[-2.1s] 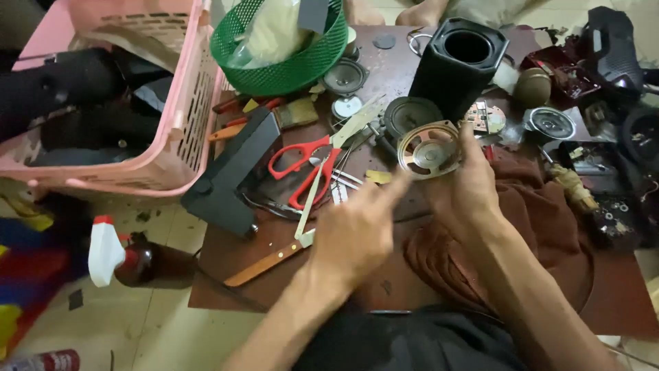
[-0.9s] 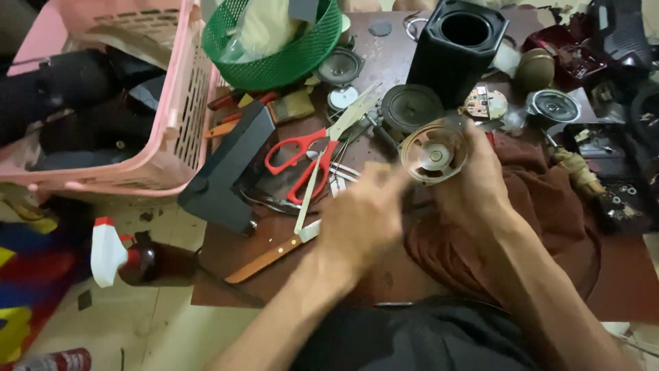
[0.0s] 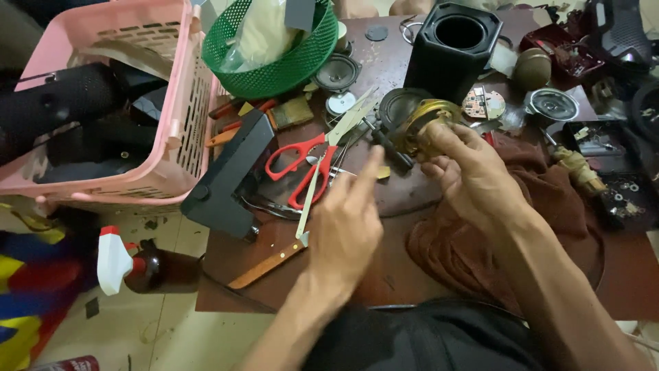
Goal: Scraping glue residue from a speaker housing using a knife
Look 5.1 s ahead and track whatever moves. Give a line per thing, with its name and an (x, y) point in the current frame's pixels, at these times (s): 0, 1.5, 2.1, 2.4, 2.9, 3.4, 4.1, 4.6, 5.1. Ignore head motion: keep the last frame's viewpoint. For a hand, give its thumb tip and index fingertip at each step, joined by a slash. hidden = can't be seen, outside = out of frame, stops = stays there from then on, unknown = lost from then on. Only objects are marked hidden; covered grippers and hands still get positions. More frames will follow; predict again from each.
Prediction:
small brass-colored speaker frame with magnet: (429, 126) (419, 189) (416, 191) (417, 192) (412, 195) (413, 191) stops
wooden-handled knife: (291, 248) (279, 260) (347, 249) (343, 232) (316, 226) (381, 260) (399, 265) stops
left hand: (366, 191)/(381, 148) (349, 212)/(351, 210) (364, 215)/(375, 206) (343, 201)/(360, 175) (350, 186)/(355, 170) (401, 226)/(400, 210) (400, 220)/(396, 224) (398, 229)/(391, 228) (398, 222)/(393, 221)
right hand: (428, 126)/(431, 122) (423, 179)/(452, 184) (406, 207)/(415, 164) (413, 199)/(420, 168) (400, 200)/(411, 172) stops

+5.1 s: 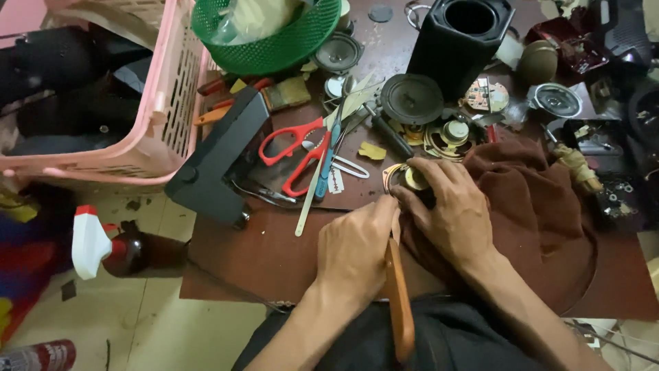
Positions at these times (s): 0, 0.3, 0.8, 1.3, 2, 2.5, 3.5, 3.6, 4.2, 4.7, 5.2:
wooden-handled knife: (394, 258) (367, 251) (352, 236) (349, 241) (351, 238) (352, 231) (365, 236) (364, 234) (368, 240) (369, 238) (368, 215)
left hand: (395, 216)/(390, 215) (387, 209)/(384, 204) (379, 207)/(389, 205) (378, 208)/(380, 205) (378, 210)/(382, 204) (377, 204)/(378, 201) (382, 205)/(384, 201) (383, 205)/(385, 201) (385, 204)/(387, 201) (388, 207)/(387, 203) (386, 193)/(388, 189)

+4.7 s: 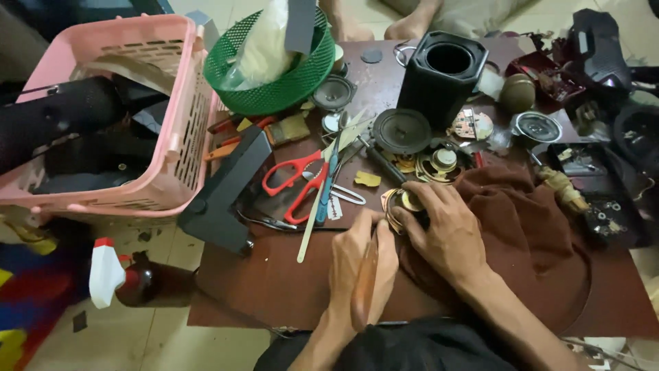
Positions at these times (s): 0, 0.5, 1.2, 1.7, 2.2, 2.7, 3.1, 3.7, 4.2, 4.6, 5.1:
wooden-handled knife: (369, 258) (367, 236) (337, 239) (342, 251) (335, 243) (328, 231) (329, 231) (332, 232) (338, 239) stops
left hand: (385, 228)/(385, 225) (383, 215)/(386, 212) (380, 218)/(386, 212) (390, 232)/(384, 218) (385, 227)/(385, 218) (382, 220)/(382, 212) stops
right hand: (396, 211)/(407, 185) (397, 210)/(409, 184) (392, 206)/(403, 206) (397, 213)/(401, 201) (402, 213)/(406, 196) (397, 222)/(399, 204) (401, 216)/(401, 202) (399, 217)/(400, 201) (396, 215)/(394, 203) (397, 216)/(396, 196) (399, 216)/(396, 187)

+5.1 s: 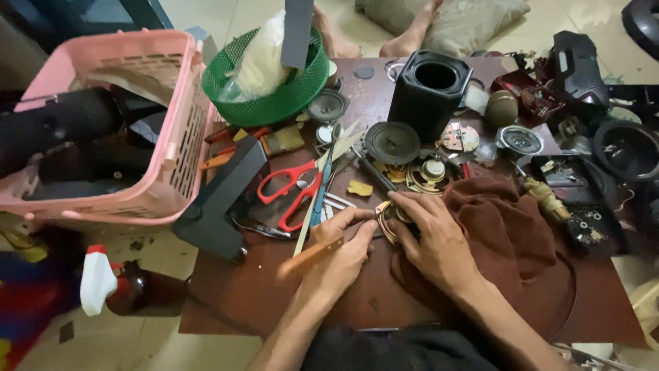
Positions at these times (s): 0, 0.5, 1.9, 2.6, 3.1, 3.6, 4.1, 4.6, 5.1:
wooden-handled knife: (333, 244) (353, 264) (337, 252) (333, 251) (327, 242) (328, 241) (330, 243) stops

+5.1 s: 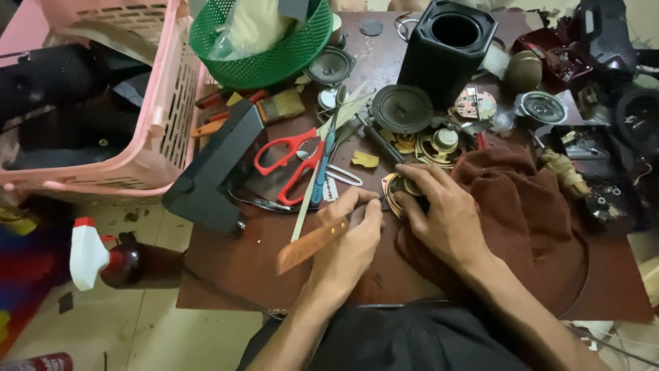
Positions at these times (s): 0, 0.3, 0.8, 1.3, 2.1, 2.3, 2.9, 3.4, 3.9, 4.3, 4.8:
left hand: (372, 205)/(380, 202) (375, 206)/(382, 205) (378, 202)/(378, 199) (379, 204)/(384, 199) (381, 203)/(382, 196) (376, 202)/(381, 199) (377, 202)/(380, 194) (373, 205)/(379, 202) (380, 205)/(381, 197) (381, 205)/(383, 195) (383, 211)/(387, 205)
right hand: (397, 197)/(396, 168) (397, 199)/(396, 170) (408, 208)/(405, 166) (395, 202)/(408, 169) (395, 210)/(405, 173) (392, 206)/(402, 174) (389, 204)/(403, 175) (388, 203)/(406, 177) (405, 205)/(407, 166) (397, 201)/(408, 172) (395, 202)/(408, 175)

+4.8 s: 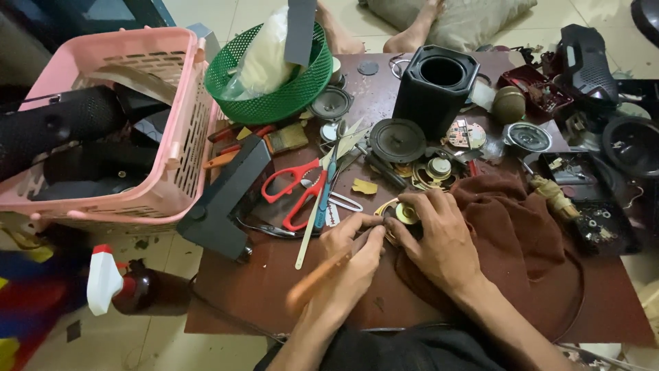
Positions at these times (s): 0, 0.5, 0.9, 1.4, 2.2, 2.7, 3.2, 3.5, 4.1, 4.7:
wooden-handled knife: (342, 256) (335, 260) (323, 254) (331, 258) (321, 255) (331, 244) (371, 247) (375, 251) (318, 216) (324, 219)
left hand: (381, 231)/(384, 225) (377, 233)/(381, 232) (371, 228)/(374, 223) (371, 229)/(376, 225) (370, 221)/(368, 217) (386, 211)/(386, 207) (399, 212)/(402, 207) (394, 212)/(399, 207) (387, 201)/(386, 197) (386, 199)/(388, 197)
right hand: (392, 222)/(403, 196) (390, 221)/(404, 197) (403, 232)/(394, 193) (391, 224)/(401, 194) (404, 228)/(399, 189) (394, 221)/(405, 191) stops

